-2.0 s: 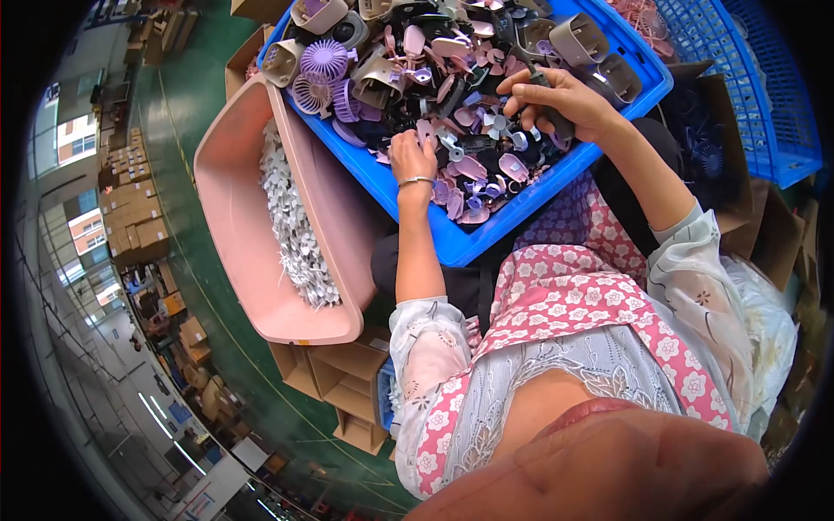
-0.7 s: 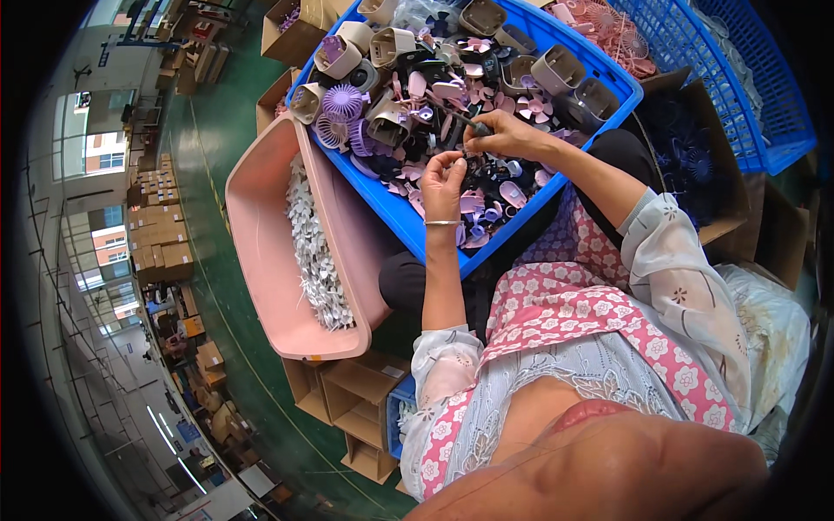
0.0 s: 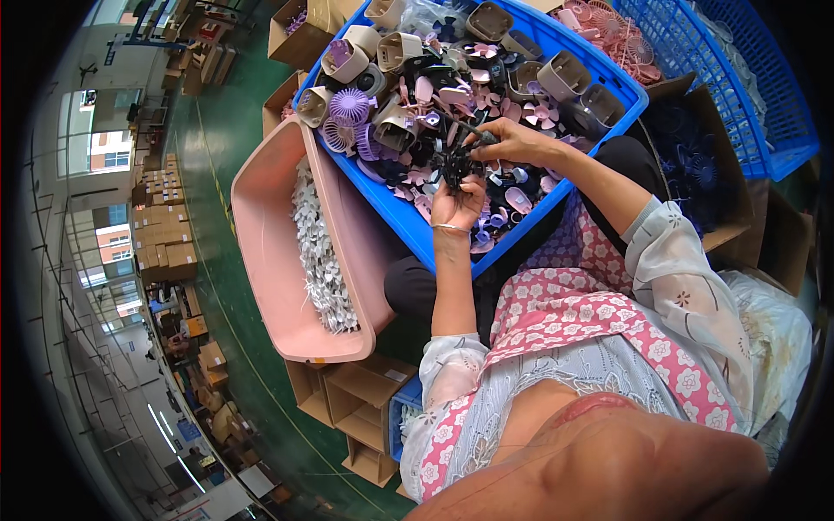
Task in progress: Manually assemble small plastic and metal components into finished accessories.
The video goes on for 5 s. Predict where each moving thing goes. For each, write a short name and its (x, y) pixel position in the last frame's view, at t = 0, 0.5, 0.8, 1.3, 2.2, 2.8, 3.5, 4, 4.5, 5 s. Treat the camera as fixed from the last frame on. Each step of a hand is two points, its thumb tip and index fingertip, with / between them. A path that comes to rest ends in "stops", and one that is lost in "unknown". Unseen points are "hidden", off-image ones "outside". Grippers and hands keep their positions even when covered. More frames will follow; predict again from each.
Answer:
dark green-handled screwdriver: (478, 133) (585, 124) (612, 34) (511, 104) (518, 102) (500, 104) (494, 115) (495, 118) (496, 112) (477, 168)
bunch of black plastic parts: (456, 167) (553, 128) (586, 50) hidden hidden hidden hidden hidden hidden hidden
pink rectangular plastic casing: hidden hidden hidden hidden hidden hidden (488, 171) (497, 163) (454, 175) (429, 173)
black oval plastic piece: hidden hidden hidden hidden hidden (492, 180) (466, 181) hidden hidden hidden
left hand: (449, 169)/(466, 159) (515, 230)/(506, 225) (518, 233)/(509, 233) (493, 211)/(484, 209) (433, 173)/(421, 160) (511, 190)/(495, 180) (492, 187)/(490, 172) (471, 186)/(433, 175) (456, 161)/(462, 152) (402, 165)/(430, 150)
right hand: (476, 155)/(467, 150) (568, 122)/(574, 131) (599, 34)/(604, 48) (506, 125)/(502, 129) (505, 120)/(504, 125) (495, 125)/(495, 130) (493, 133)/(495, 133) (487, 139)/(492, 140) (490, 130)/(488, 134) (488, 183)/(482, 167)

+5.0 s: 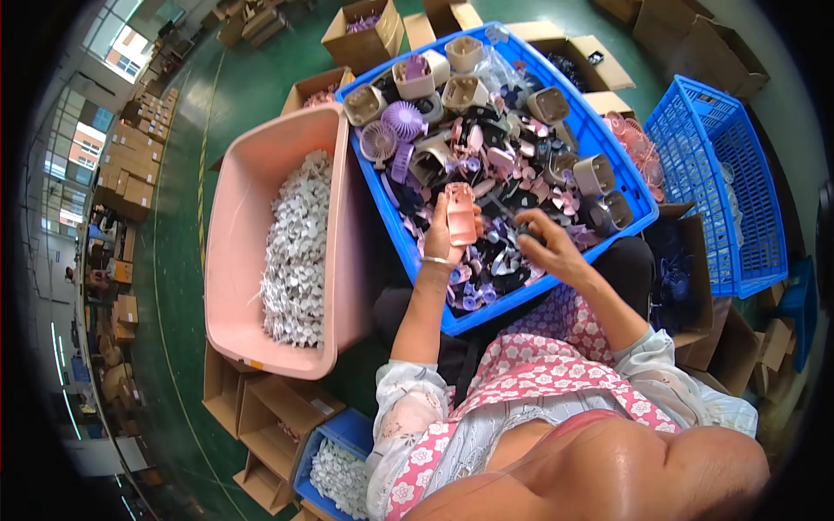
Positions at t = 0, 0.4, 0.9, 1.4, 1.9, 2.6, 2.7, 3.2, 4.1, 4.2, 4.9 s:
dark green-handled screwdriver: (516, 224) (515, 249) (523, 259) (510, 249) (498, 238) (501, 241) (495, 240) (490, 248) (491, 239) stops
pink rectangular plastic casing: (460, 214) (469, 227) (476, 248) (461, 231) (467, 233) (476, 234) (473, 239) (471, 241) (477, 234) stops
left hand: (439, 196)/(469, 194) (453, 204)/(474, 207) (461, 223)/(482, 225) (436, 212)/(470, 215) (441, 212)/(476, 214) (460, 217)/(487, 231) (456, 217)/(482, 237) (454, 216)/(480, 236) (456, 211)/(485, 220) stops
right hand: (522, 240)/(519, 225) (521, 260)/(514, 249) (530, 270)/(520, 259) (524, 269)/(513, 247) (512, 261)/(503, 236) (523, 255)/(498, 235) (514, 255)/(493, 238) (505, 265)/(493, 245) (512, 258)/(502, 239) (510, 259)/(500, 240) (507, 263)/(495, 239)

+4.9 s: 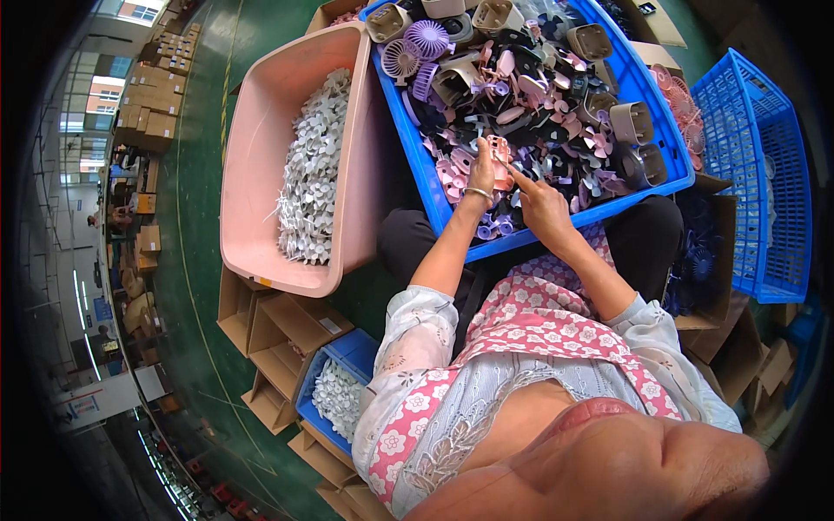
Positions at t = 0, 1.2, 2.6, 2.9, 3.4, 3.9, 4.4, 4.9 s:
dark green-handled screwdriver: (509, 168) (513, 170) (516, 182) (516, 185) (519, 180) (516, 190) (568, 101) (532, 192)
left hand: (475, 137)/(506, 152) (470, 132)/(501, 136) (479, 133)/(507, 140) (468, 135)/(500, 142) (479, 138)/(508, 148) (472, 147)/(496, 152) (467, 142)/(498, 150) (499, 144)/(512, 156)
right hand: (526, 195)/(515, 168) (525, 185)/(518, 174) (516, 194)/(516, 190) (523, 208)/(516, 178) (528, 208)/(521, 181) (522, 210)/(514, 187) (559, 113)/(564, 81) (542, 219)/(537, 186)

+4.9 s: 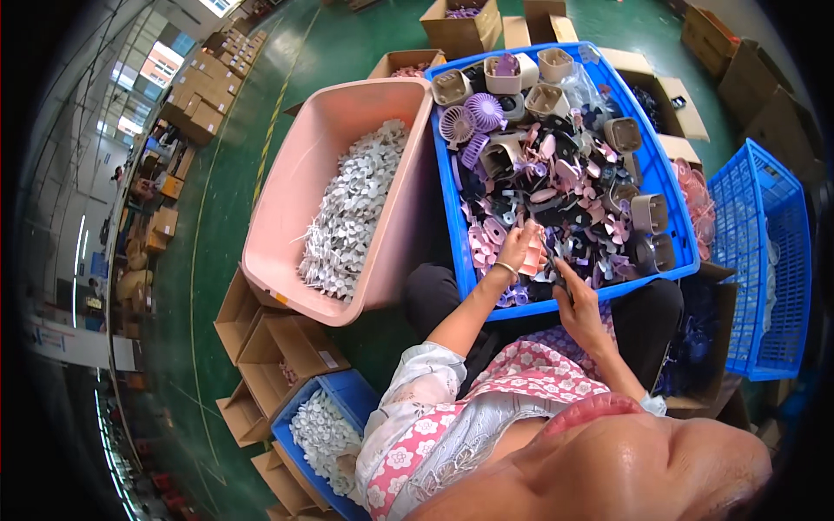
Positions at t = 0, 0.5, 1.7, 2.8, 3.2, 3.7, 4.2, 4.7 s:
dark green-handled screwdriver: (554, 266) (564, 305) (547, 271) (530, 259) (531, 254) (529, 256) stops
pink rectangular plastic casing: (533, 250) (533, 282) (532, 258) (513, 251) (513, 251) (509, 253) (509, 253) (516, 252)
left hand: (530, 221)/(538, 234) (537, 260)/(543, 265) (527, 228)/(543, 246) (501, 223)/(525, 247) (500, 224)/(522, 234) (496, 227)/(516, 235) (496, 228)/(518, 238) (501, 228)/(524, 240)
right hand: (558, 291)/(559, 261) (566, 329)/(568, 300) (550, 297)/(549, 276) (537, 283)/(529, 262) (535, 269)/(532, 255) stops

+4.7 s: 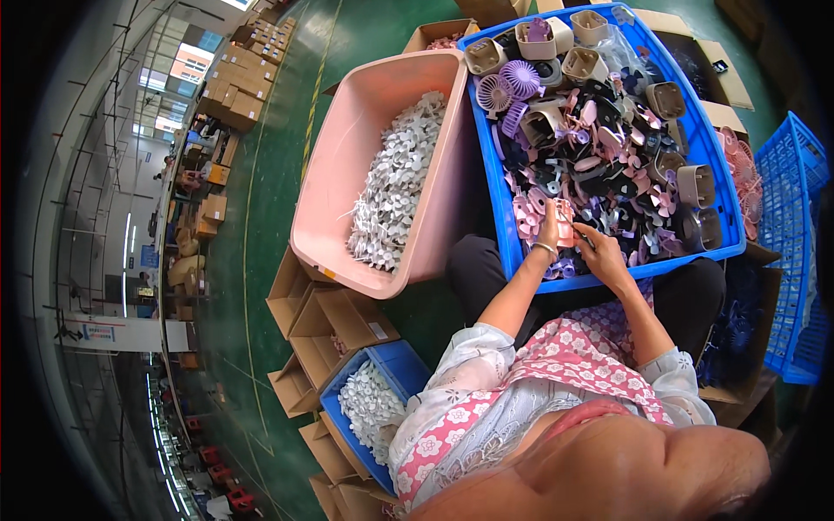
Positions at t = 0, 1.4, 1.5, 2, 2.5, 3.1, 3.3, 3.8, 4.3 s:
dark green-handled screwdriver: (577, 232) (579, 233) (576, 234) (575, 227) (572, 230) (569, 236) (569, 235) (558, 232) (571, 228)
pink rectangular plastic casing: (563, 223) (568, 223) (565, 224) (551, 218) (558, 222) (552, 218) (554, 218) (547, 217) (546, 219)
left hand: (547, 198)/(570, 210) (547, 197)/(569, 203) (552, 199)/(570, 206) (523, 186)/(560, 200) (540, 193)/(567, 207) (532, 190)/(562, 205) (534, 189)/(563, 205) (526, 195)/(557, 210) (525, 195)/(550, 200)
right hand: (581, 242)/(579, 223) (581, 241)/(579, 224) (579, 242)/(577, 225) (580, 245)/(576, 225) (574, 248)/(571, 229) (573, 253)/(571, 235) (570, 253)/(568, 232) (562, 248)/(561, 234) (572, 239)/(570, 221)

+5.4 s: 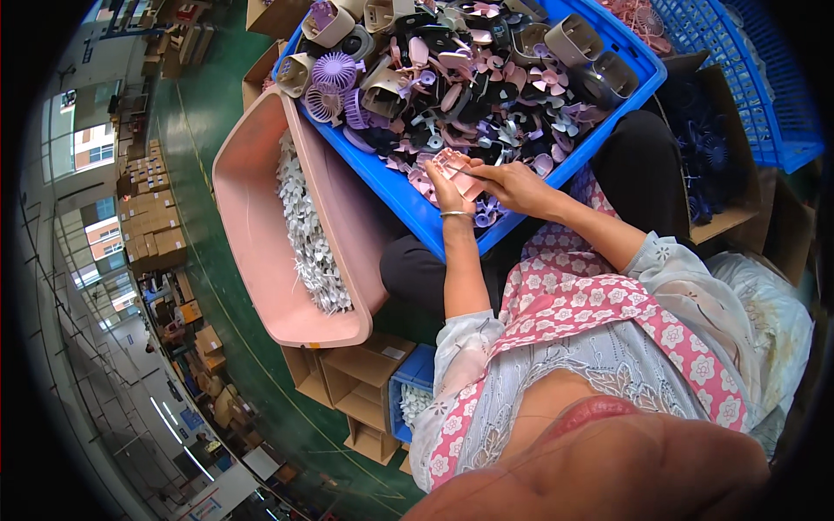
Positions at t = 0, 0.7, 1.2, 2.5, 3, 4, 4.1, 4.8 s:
dark green-handled screwdriver: (469, 173) (476, 159) (488, 153) (475, 187) (476, 183) (484, 154) stops
pink rectangular plastic casing: (457, 173) (456, 180) (448, 177) (466, 177) (468, 173) (478, 185) (479, 182) (479, 170)
left hand: (424, 160)/(455, 154) (419, 166)/(439, 160) (402, 171)/(451, 155) (434, 166)/(468, 154) (439, 161)/(471, 153) (457, 154)/(471, 173) (455, 154)/(471, 173) (464, 158)/(467, 148)
right hand: (481, 184)/(472, 172) (483, 170)/(479, 145) (491, 171)/(486, 154) (483, 204)/(469, 180) (483, 199)/(470, 174) (486, 166)/(486, 161) stops

